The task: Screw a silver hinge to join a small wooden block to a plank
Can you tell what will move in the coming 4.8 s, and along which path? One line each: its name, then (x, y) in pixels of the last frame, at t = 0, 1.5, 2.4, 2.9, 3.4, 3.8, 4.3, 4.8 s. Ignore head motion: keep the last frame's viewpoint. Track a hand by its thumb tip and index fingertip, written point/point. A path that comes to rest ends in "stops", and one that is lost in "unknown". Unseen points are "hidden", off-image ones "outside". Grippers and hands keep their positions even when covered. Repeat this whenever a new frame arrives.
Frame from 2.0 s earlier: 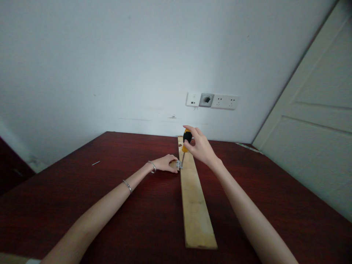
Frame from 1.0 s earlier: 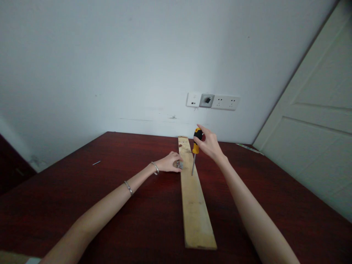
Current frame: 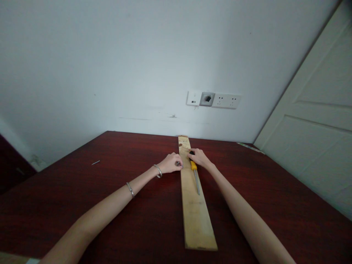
silver screw: hidden (145, 142) hidden hidden (78, 167) stops
left hand: (181, 168)/(182, 168) (147, 143)/(147, 144) (79, 168)/(82, 169) (80, 168)/(81, 171) (93, 158)/(95, 152) (149, 164)/(152, 152) (175, 178)/(177, 158) (175, 174)/(175, 163)

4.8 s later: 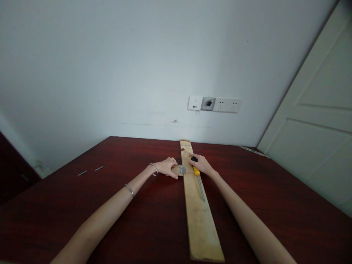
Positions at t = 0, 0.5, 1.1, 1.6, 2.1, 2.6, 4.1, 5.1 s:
yellow and black screwdriver: (197, 172) (197, 171) (202, 143) (196, 142) (193, 145) (192, 146) (192, 146) (195, 145)
left hand: (178, 180)/(178, 168) (178, 179)/(178, 167) (179, 181)/(179, 167) (182, 186)/(183, 169) (182, 187)/(183, 169) (183, 187)/(184, 169) (183, 181)/(183, 167) (183, 182)/(183, 165)
right hand: (190, 161)/(189, 155) (191, 160)/(189, 154) (202, 133)/(209, 120) (198, 135)/(204, 121) (193, 138)/(198, 123) (192, 139)/(197, 123) (193, 139)/(198, 123) (195, 138)/(203, 120)

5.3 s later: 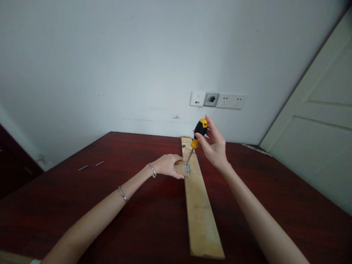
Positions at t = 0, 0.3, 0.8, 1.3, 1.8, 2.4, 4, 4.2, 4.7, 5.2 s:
yellow and black screwdriver: (196, 142) (196, 142) (194, 142) (195, 144) (194, 143) (193, 144) (194, 143) (193, 143) (195, 143) (208, 142)
right hand: (197, 135)/(206, 116) (196, 136)/(205, 116) (192, 138)/(198, 120) (192, 137)/(196, 123) (194, 138)/(196, 120) (192, 140)/(195, 120) (193, 140)/(196, 119) (190, 140)/(196, 120) (193, 138)/(201, 118) (208, 133)/(213, 115)

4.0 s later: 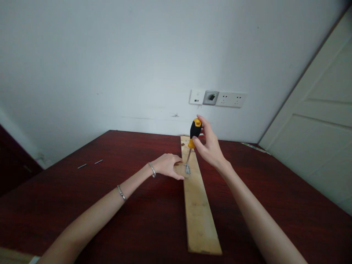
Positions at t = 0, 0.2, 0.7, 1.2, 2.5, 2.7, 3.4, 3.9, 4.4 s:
yellow and black screwdriver: (193, 141) (192, 141) (194, 141) (208, 140) (186, 154) stops
small wooden block with silver hinge: (181, 169) (181, 169) (181, 169) (179, 167) (177, 165) stops
left hand: (184, 180)/(183, 165) (184, 180)/(183, 165) (183, 180)/(183, 164) (181, 178)/(181, 163) (180, 176)/(182, 160) stops
right hand: (192, 138)/(195, 117) (189, 138)/(195, 118) (192, 136)/(200, 116) (207, 131)/(212, 113) (186, 160)/(178, 152) stops

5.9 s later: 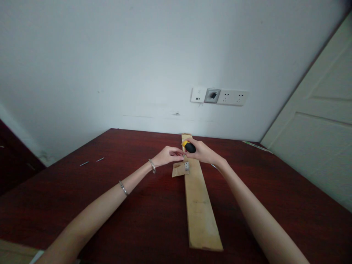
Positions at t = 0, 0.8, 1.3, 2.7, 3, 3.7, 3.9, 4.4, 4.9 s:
yellow and black screwdriver: (190, 147) (203, 138) (199, 141) (199, 146) (195, 144) (196, 140) (194, 142) (192, 143) (192, 143)
small wooden block with silver hinge: (179, 169) (179, 169) (179, 169) (183, 168) (181, 166) (176, 163) stops
silver screw: (184, 155) (128, 149) (81, 172) (79, 177) stops
left hand: (183, 159)/(185, 155) (129, 149)/(129, 150) (83, 173)/(82, 176) (182, 183)/(183, 160) unknown
right hand: (186, 154)/(183, 147) (193, 142)/(192, 135) (188, 145)/(188, 139) (195, 141)/(195, 126) (192, 141)/(194, 123) (194, 138)/(201, 113) (193, 139)/(200, 114) (190, 141)/(196, 117) (189, 142)/(195, 117)

